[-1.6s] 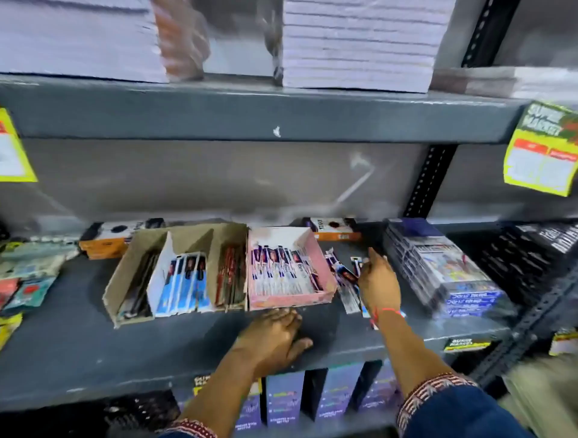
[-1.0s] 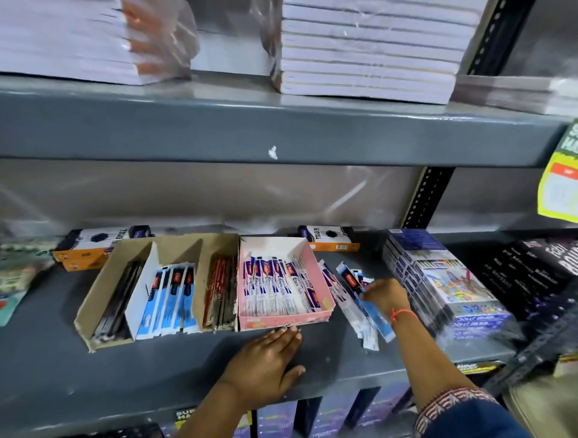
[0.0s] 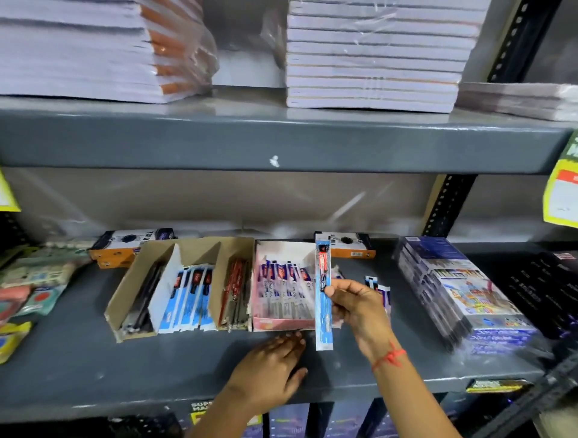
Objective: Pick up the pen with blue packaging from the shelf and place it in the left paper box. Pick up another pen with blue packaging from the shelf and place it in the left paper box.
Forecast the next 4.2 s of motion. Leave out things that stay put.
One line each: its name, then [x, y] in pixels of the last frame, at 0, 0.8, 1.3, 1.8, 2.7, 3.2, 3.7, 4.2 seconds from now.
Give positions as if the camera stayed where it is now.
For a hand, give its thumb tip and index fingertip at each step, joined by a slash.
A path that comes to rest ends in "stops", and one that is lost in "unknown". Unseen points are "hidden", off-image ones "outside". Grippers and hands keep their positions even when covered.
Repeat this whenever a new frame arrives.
pen in blue packaging: [323, 294] [195, 299] [205, 300] hidden hidden hidden hidden hidden
pen in blue packaging: [372, 285] [372, 285] [372, 285] [372, 285] [372, 285] [377, 314] [379, 298] [381, 280]
left hand: [310, 368]/[311, 338] [223, 387]/[220, 354] [220, 385]/[219, 356] [261, 384]/[254, 373] [327, 389]/[323, 370] [326, 365]/[322, 365] [322, 361]/[318, 362] [321, 357]/[318, 362]
right hand: [324, 293]/[324, 289] [191, 276]/[189, 278] [201, 259]/[199, 262] [315, 270]/[309, 281] [377, 302]/[378, 298] [363, 286]/[373, 279] unknown

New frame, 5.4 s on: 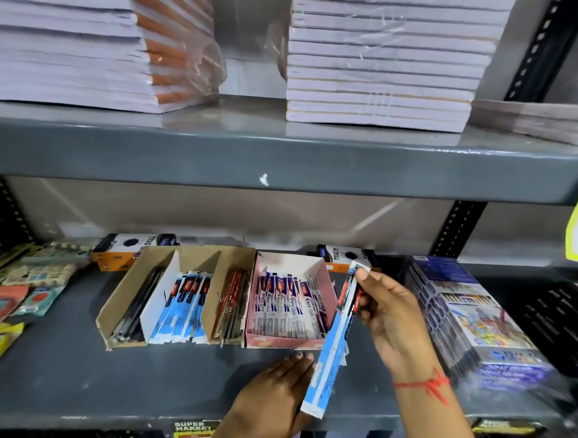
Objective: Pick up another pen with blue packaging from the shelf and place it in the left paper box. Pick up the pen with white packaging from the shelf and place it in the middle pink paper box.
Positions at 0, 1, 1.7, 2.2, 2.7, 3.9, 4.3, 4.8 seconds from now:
pen in blue packaging: [336, 339] [275, 333] [172, 320] [180, 308] [186, 307] [192, 312] stops
pen in white packaging: [381, 336] [381, 336] [381, 336] [381, 336] [381, 336] [381, 336] [422, 348] [407, 350]
left hand: [322, 418]/[310, 396] [257, 354]/[284, 371] [171, 368]/[179, 371] [175, 339]/[177, 347] [186, 330]/[181, 346] [294, 401]/[278, 386] [296, 404]/[279, 385] [297, 407]/[282, 390]
right hand: [356, 276]/[350, 279] [291, 267]/[291, 274] [201, 269]/[196, 268] [208, 254]/[208, 255] [207, 253]/[205, 255] [401, 322]/[404, 317] [392, 321]/[395, 323] [403, 324]/[400, 328]

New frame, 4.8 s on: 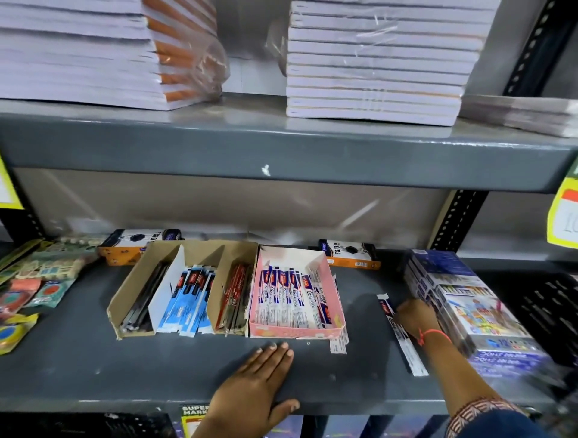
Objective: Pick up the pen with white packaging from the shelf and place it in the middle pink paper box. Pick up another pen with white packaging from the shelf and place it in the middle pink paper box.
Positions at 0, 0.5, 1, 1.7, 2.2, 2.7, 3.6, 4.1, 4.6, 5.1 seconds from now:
pen in white packaging: [402, 334] [358, 294] [309, 290] [278, 298] hidden hidden hidden hidden hidden hidden
pen in white packaging: [344, 336] [344, 336] [344, 336] [344, 336] [344, 336] [342, 343] [359, 316] [346, 278] [313, 276] [294, 294]
left hand: [299, 391]/[284, 377] [299, 385]/[281, 324] [297, 394]/[290, 342] unknown
right hand: [401, 316]/[399, 319] [357, 276]/[358, 277] [310, 274]/[310, 274] [281, 281]/[278, 279] [339, 277]/[331, 274] [350, 332]/[350, 330] [382, 340]/[371, 340] [356, 316]/[350, 311] [328, 306]/[322, 304] [306, 305]/[298, 304]

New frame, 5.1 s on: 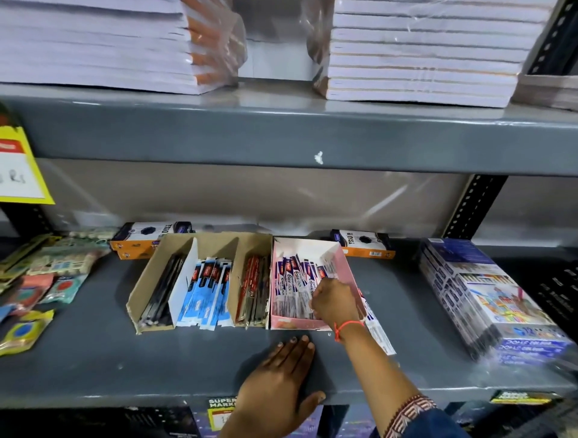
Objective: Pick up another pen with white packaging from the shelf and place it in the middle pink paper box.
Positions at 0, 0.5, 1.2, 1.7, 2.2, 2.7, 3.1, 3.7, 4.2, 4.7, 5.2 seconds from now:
pen in white packaging: [376, 326] [376, 326] [378, 321] [387, 310] [365, 282] [334, 277] [304, 286] [316, 288] hidden hidden hidden
left hand: [326, 393]/[311, 373] [327, 392]/[310, 376] [324, 395]/[305, 374] [328, 381]/[308, 317] [327, 385]/[312, 320] [323, 380]/[308, 323] unknown
right hand: [326, 296]/[317, 295] [334, 289]/[327, 292] [385, 330]/[382, 328] [377, 327]/[392, 325] [354, 297]/[358, 298] [330, 294]/[331, 287] [307, 297]/[303, 284] [338, 285]/[328, 284] [354, 283]/[350, 280] [330, 302]/[343, 292] [333, 300]/[346, 287]

